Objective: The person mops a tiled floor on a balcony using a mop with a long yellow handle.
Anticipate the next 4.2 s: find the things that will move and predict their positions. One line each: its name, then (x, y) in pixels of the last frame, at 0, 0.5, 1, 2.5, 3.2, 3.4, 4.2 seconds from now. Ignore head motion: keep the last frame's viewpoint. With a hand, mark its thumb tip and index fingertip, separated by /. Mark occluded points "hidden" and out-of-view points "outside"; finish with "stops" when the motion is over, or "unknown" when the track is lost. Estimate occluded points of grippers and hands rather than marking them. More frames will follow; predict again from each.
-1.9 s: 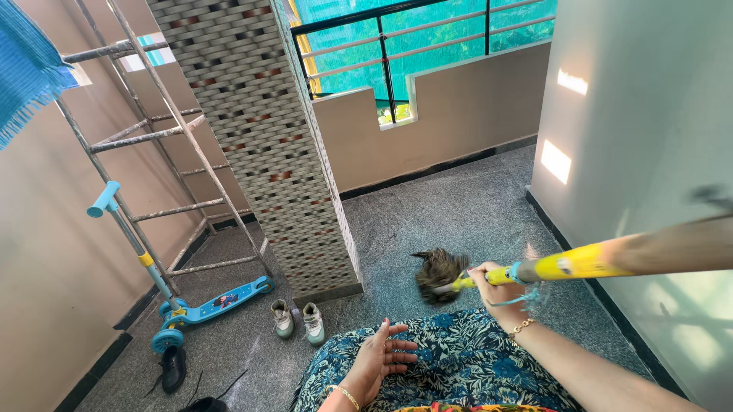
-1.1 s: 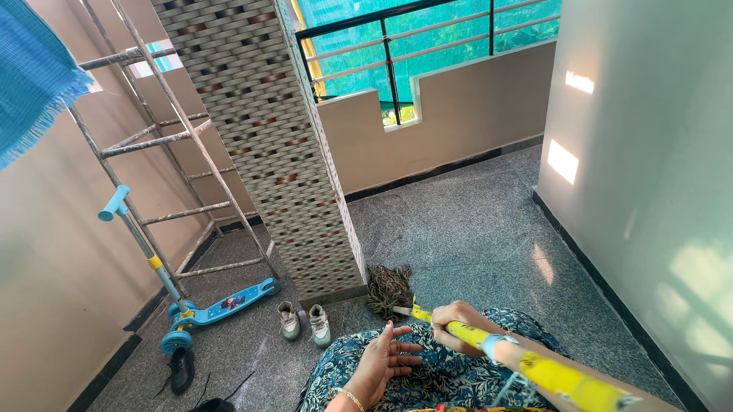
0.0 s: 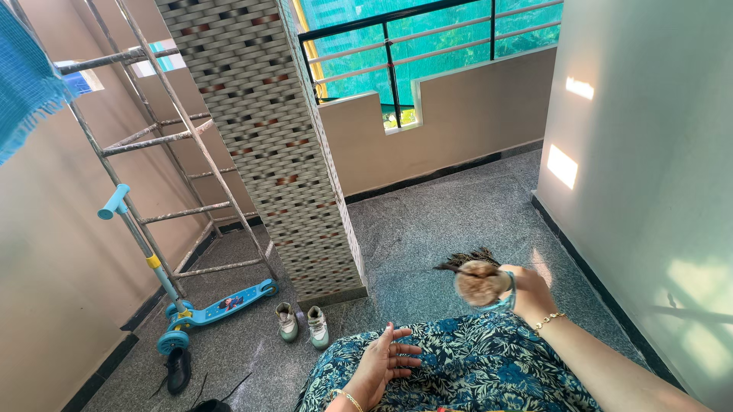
string mop with long yellow handle: (486, 283) (518, 269) (480, 311) (488, 270) (586, 265) (586, 263) (518, 276)
right hand: (489, 286)/(501, 286) (498, 263)/(501, 270) (453, 310)/(457, 312) (483, 277)/(501, 286) (565, 252)/(572, 262) (565, 251)/(575, 263) (511, 268)/(508, 271)

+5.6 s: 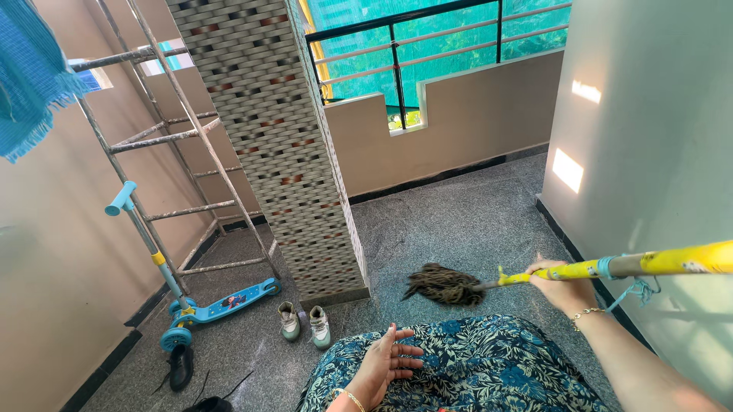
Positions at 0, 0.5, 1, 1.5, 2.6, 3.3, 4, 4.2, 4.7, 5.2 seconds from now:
string mop with long yellow handle: (552, 274) (586, 263) (558, 271) (508, 287) (472, 316) (495, 297) (471, 314) (459, 337) (417, 348) (420, 332)
left hand: (391, 324)/(412, 335) (392, 324)/(413, 335) (392, 323)/(413, 335) (392, 325)/(413, 335) (392, 325)/(413, 334) (397, 327)/(414, 336) (489, 323)/(487, 314) (479, 331)/(479, 321) (418, 350)/(416, 341) (425, 333)/(421, 326)
right hand: (530, 281)/(528, 276) (567, 260)/(567, 261) (559, 262)/(556, 262) (509, 286)/(506, 286) (448, 321)/(447, 315) (500, 303)/(501, 299) (451, 318)/(463, 316) (437, 334)/(461, 335) (421, 376)/(431, 371) (426, 362)/(441, 359)

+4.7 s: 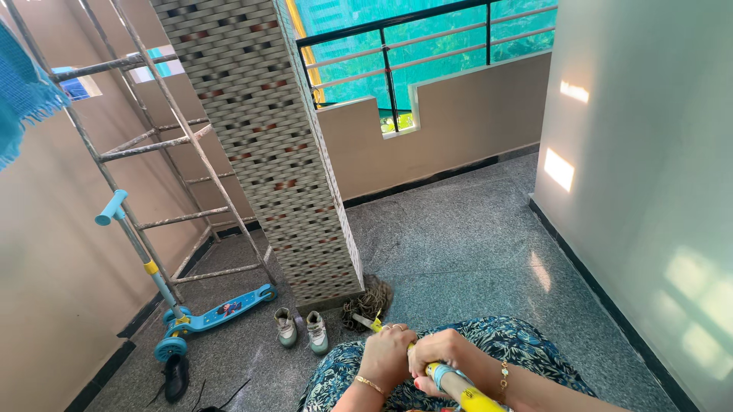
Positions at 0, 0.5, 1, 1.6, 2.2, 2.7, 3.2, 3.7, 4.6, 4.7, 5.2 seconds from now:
string mop with long yellow handle: (415, 354) (417, 337) (422, 333) (336, 301) (443, 344) (440, 339) (442, 341) (465, 360) (417, 347) (415, 343) (456, 371)
left hand: (415, 355)/(413, 346) (422, 338)/(418, 331) (431, 339)/(431, 324) (360, 293)/(357, 300) (464, 344)/(455, 338) (470, 345)/(465, 343) (470, 340)/(466, 338) (469, 369)/(474, 352) (440, 346)/(444, 339) (442, 342)/(443, 336) (461, 389)/(461, 377)
right hand: (419, 383)/(429, 377) (424, 368)/(438, 365) (421, 354)/(439, 357) (404, 336)/(408, 303) (445, 340)/(435, 310) (458, 333)/(455, 328) (467, 329)/(472, 329) (446, 359)/(445, 343) (454, 337)/(460, 335) (452, 336)/(458, 334) (441, 348)/(446, 340)

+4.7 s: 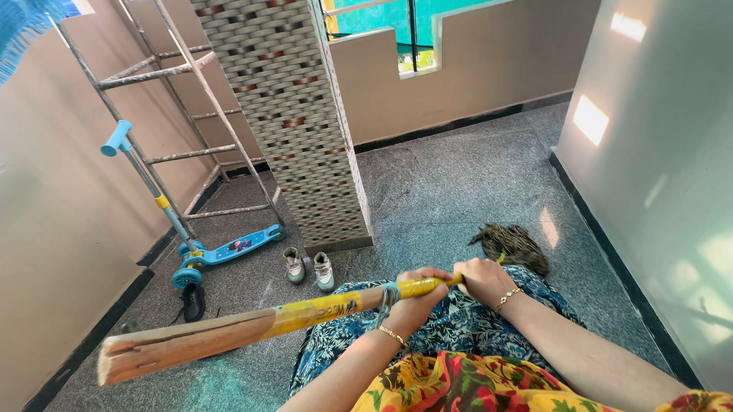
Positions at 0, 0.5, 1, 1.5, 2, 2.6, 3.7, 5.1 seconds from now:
string mop with long yellow handle: (421, 286) (460, 314) (438, 311) (433, 310) (381, 280) (372, 281) (443, 313) (417, 296)
left hand: (449, 286)/(451, 281) (465, 331)/(466, 320) (453, 317)/(457, 311) (443, 318)/(445, 311) (399, 276)/(395, 269) (391, 284)/(393, 278) (463, 307)/(450, 314) (436, 304)/(430, 295)
right hand: (459, 281)/(465, 280) (446, 292)/(452, 285) (460, 285)/(462, 278) (465, 288)/(454, 275) (419, 303)/(402, 280) (446, 297)/(430, 255) (449, 299)/(440, 285) (443, 305)/(428, 274)

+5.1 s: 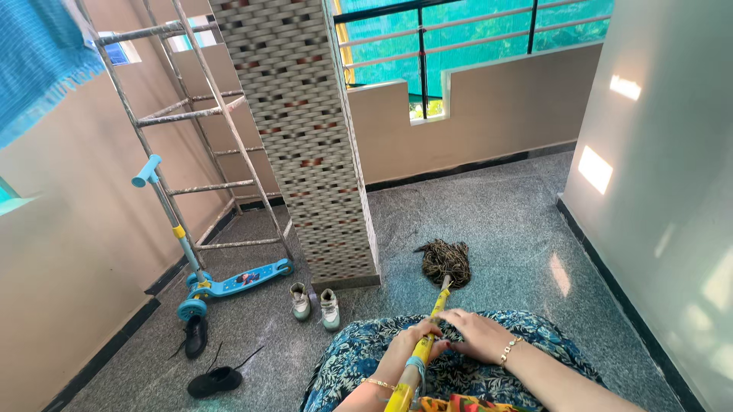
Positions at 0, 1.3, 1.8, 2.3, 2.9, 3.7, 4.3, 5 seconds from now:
string mop with long yellow handle: (427, 336) (406, 334) (415, 346) (410, 340) (399, 338) (395, 332) (422, 333) (421, 336)
left hand: (446, 346)/(440, 337) (419, 332)/(415, 327) (425, 346)/(418, 344) (429, 342)/(422, 322) (413, 329)/(410, 327) (407, 329)/(403, 323) (436, 336)/(425, 324) (433, 336)/(426, 331)
right hand: (453, 349)/(438, 315) (453, 332)/(444, 324) (454, 340)/(441, 322) (454, 342)/(444, 327) (456, 350)/(448, 336) stops

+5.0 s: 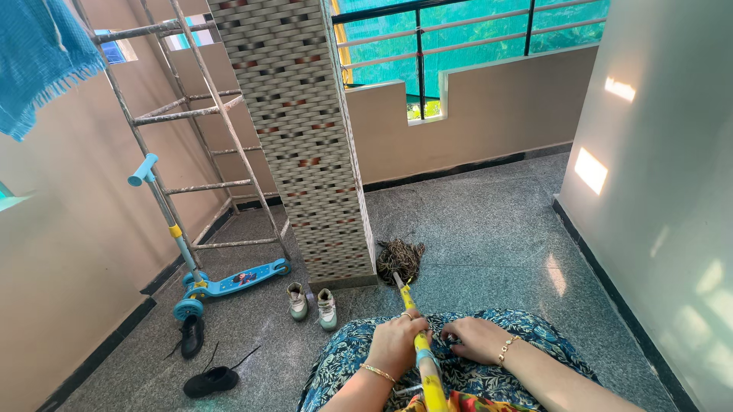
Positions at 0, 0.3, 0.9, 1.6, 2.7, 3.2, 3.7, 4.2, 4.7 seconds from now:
string mop with long yellow handle: (419, 335) (415, 335) (415, 335) (422, 336) (410, 322) (426, 344) (397, 318) (434, 350) (412, 326)
left hand: (430, 335)/(424, 331) (434, 338)/(421, 333) (429, 333)/(418, 320) (435, 339)/(433, 327) (428, 325)/(422, 319) (441, 346)/(434, 342) (416, 317)/(411, 309) (443, 364)/(443, 354) (424, 335)/(424, 315)
right hand: (455, 352)/(447, 339) (454, 354)/(447, 341) (455, 353)/(448, 339) (456, 354)/(448, 341) (457, 354)/(447, 341) (456, 354)/(448, 341) (456, 355)/(448, 343) (451, 341)/(447, 333) (451, 338)/(447, 331)

